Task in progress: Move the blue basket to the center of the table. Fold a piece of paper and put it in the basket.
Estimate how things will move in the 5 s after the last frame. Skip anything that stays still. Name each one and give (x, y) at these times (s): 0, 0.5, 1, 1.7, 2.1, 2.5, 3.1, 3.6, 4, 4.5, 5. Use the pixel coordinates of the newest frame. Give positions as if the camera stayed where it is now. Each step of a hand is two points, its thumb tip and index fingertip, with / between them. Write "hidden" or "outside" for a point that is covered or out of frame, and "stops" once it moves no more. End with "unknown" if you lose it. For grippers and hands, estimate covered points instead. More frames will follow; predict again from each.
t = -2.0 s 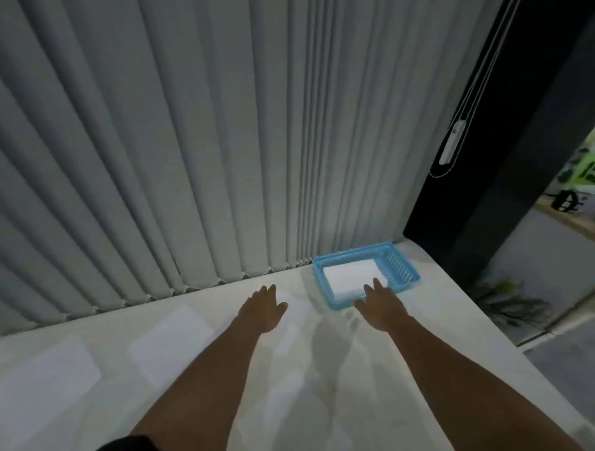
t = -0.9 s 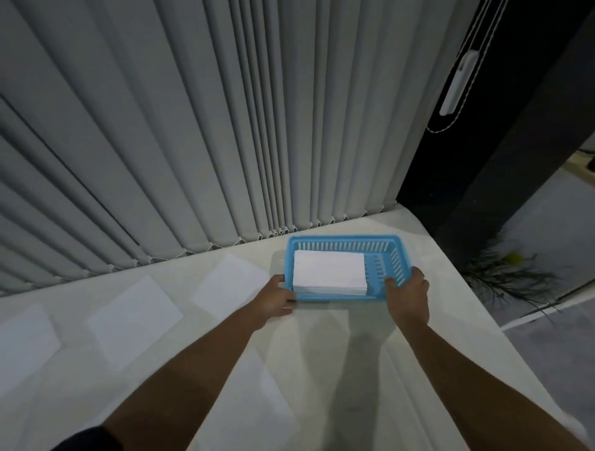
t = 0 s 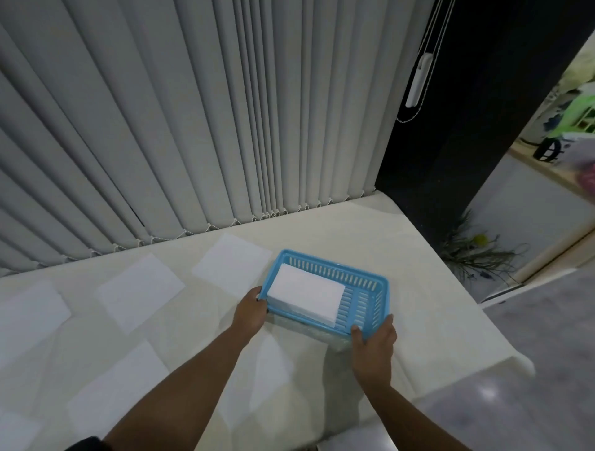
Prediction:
white paper napkin: (258, 374) (258, 374) (258, 374) (228, 366) (242, 360) (242, 363) (246, 357) (228, 319) (234, 304) (254, 273) (307, 280)
left hand: (260, 300)/(264, 288) (248, 302)/(243, 288) (208, 350)/(197, 331) (194, 366)/(198, 353) (220, 386)/(220, 377) (227, 375)/(222, 348) (216, 356)/(213, 346) (209, 327)/(205, 331) (216, 316)/(223, 309) (225, 277)/(227, 277) (268, 273)/(271, 275)
right hand: (355, 326)/(390, 315) (320, 313)/(344, 287) (239, 328)/(228, 308) (245, 332)/(241, 333) (269, 343)/(265, 342) (242, 358)/(234, 334) (258, 357)/(264, 323) (240, 350)/(252, 377) (234, 315)/(236, 314) (268, 289)/(272, 293) (333, 283)/(334, 287)

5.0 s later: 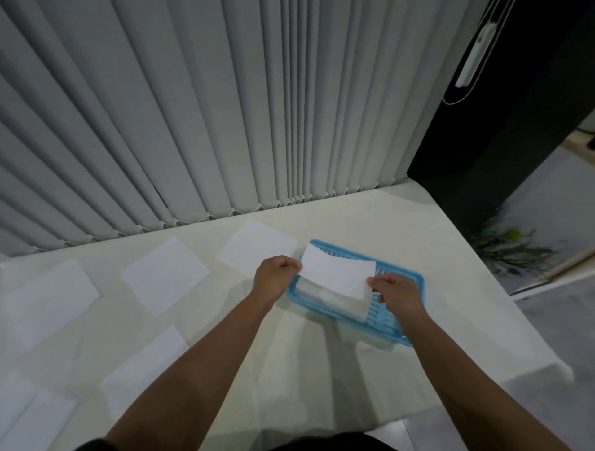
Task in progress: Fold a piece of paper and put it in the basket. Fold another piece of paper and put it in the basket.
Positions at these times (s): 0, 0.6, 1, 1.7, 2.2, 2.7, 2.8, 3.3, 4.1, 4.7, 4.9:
white paper napkin: (337, 272) (341, 284) (337, 283) (338, 284) (336, 284) (336, 283) (336, 284) (333, 281) (334, 287) stops
left hand: (299, 265)/(302, 267) (298, 266)/(303, 268) (298, 267)/(302, 267) (296, 273)/(299, 266) (287, 280)/(298, 269) (290, 284)/(294, 275) (290, 284)/(294, 274) (319, 283)/(318, 257) (255, 251)/(244, 232) (237, 249)/(231, 241) (226, 239)/(230, 234)
right hand: (369, 279)/(370, 283) (374, 293)/(373, 295) (369, 290)/(367, 294) (367, 294)/(372, 293) (367, 294)/(372, 294) (368, 294)/(374, 292) (369, 293)/(375, 292) (339, 299)/(359, 275) (302, 250)/(309, 226) (258, 232)/(246, 215) (256, 221)/(248, 216)

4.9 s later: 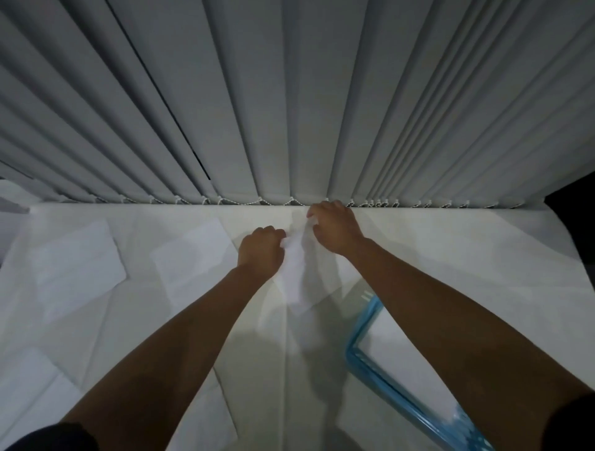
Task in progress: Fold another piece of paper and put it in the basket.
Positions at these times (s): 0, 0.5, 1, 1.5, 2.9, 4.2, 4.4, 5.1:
blue plastic basket: (423, 377) (423, 377) (423, 377) (423, 377) (423, 377) (423, 377) (423, 377) (439, 377)
white paper napkin: (314, 265) (323, 284) (316, 284) (323, 272) (433, 380) (415, 359) (411, 355) (275, 342)
left hand: (277, 244)/(282, 235) (298, 305)/(308, 285) (301, 269)/(296, 257) (314, 263)/(313, 260) (363, 323)/(370, 319) (370, 333)/(378, 304) (367, 337)/(376, 313) (357, 326)/(355, 300)
right hand: (319, 225)/(309, 214) (357, 266)/(345, 269) (336, 266)/(326, 244) (348, 276)/(349, 296) (464, 398)/(463, 405) (438, 389)/(461, 361) (428, 392)/(449, 360) (500, 418)/(541, 406)

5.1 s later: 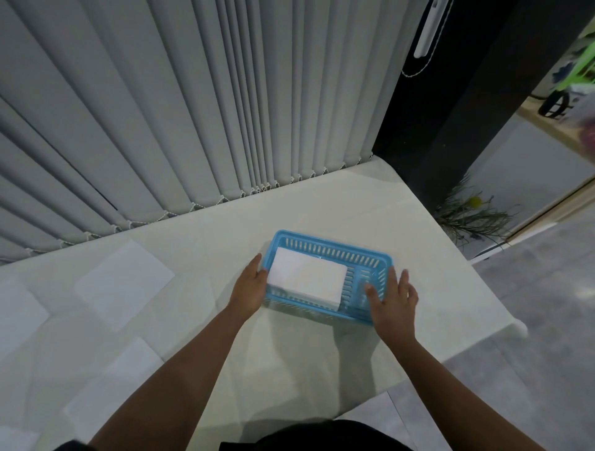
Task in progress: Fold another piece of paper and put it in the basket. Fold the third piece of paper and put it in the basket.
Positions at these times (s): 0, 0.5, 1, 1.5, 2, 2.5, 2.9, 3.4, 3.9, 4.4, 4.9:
blue plastic basket: (326, 278) (305, 278) (235, 300) (227, 305) stops
white paper napkin: (125, 284) (125, 284) (125, 284) (125, 284) (125, 284) (136, 289) (127, 290) (138, 297) (134, 298) (106, 297) (109, 289)
left hand: (261, 269)/(258, 255) (236, 285)/(251, 274) (154, 306)/(175, 299) (135, 301)/(150, 291) (73, 293)/(76, 281) (96, 281)/(89, 269) (77, 276)/(86, 270) (101, 289)/(105, 281) (94, 297)/(95, 296) (80, 290)/(82, 286) (85, 303)/(87, 296)
right hand: (368, 286)/(392, 269) (345, 282)/(369, 267) (271, 311)/(291, 287) (221, 324)/(248, 288) (125, 269)/(129, 245) (132, 253)/(124, 234) (117, 248)/(114, 250) (138, 278)/(132, 270) (135, 280)/(140, 272) (94, 314)/(102, 324) (102, 300)/(102, 304)

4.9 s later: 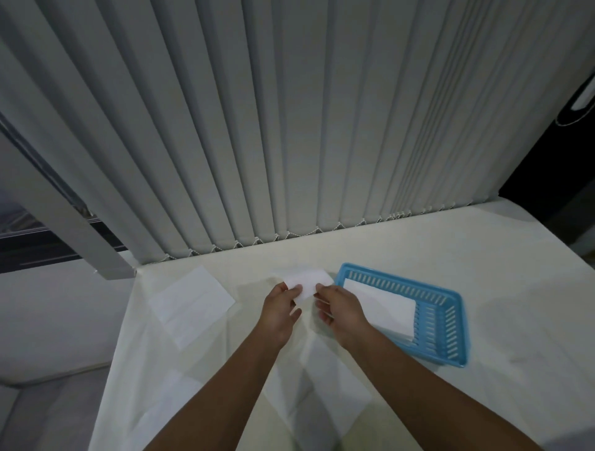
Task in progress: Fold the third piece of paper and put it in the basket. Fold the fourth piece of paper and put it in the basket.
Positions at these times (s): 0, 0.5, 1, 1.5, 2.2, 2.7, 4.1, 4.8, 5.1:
white paper napkin: (305, 282) (342, 273) (380, 289) (382, 307) (377, 307) stops
white paper napkin: (317, 395) (317, 395) (317, 395) (317, 395) (317, 395) (317, 395) (315, 403) (307, 411) (311, 409)
left hand: (301, 288)/(301, 283) (331, 271)/(328, 273) (348, 282)/(351, 301) (335, 295)/(338, 295) (337, 292)/(336, 286) (351, 310)/(345, 286) (275, 387)/(275, 373) (293, 433)/(292, 406) (280, 397)/(282, 393)
right hand: (317, 287)/(316, 291) (378, 287)/(379, 290) (411, 302)/(414, 313) (417, 315)/(420, 321) (412, 309)/(416, 309) (389, 325)/(396, 298) (311, 357)/(298, 343) (339, 407)/(333, 405) (346, 420)/(333, 405)

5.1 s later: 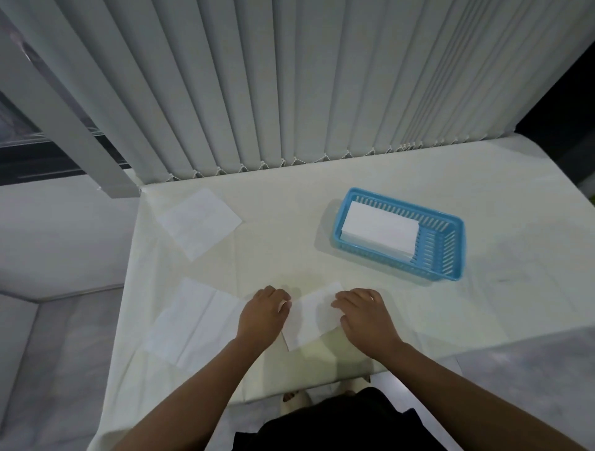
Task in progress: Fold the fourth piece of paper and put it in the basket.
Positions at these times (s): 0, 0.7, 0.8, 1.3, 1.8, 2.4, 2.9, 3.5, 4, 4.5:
white paper napkin: (312, 315) (311, 297) (306, 282) (295, 263) (318, 260) (381, 223) (390, 226) (384, 225) stops
left hand: (287, 299)/(288, 298) (291, 290)/(290, 287) (289, 283)/(287, 276) (299, 271)/(297, 268) (302, 257)/(304, 259) (340, 217)/(340, 219) (339, 213)/(343, 214) (325, 215)/(338, 212) stops
right hand: (346, 319)/(335, 308) (336, 301)/(336, 282) (335, 293)/(334, 289) (314, 276)/(310, 284) (324, 267)/(324, 269) (407, 239)/(409, 243) (422, 236)/(424, 239) (419, 233)/(417, 236) (415, 233)/(416, 235) (412, 234)/(415, 235)

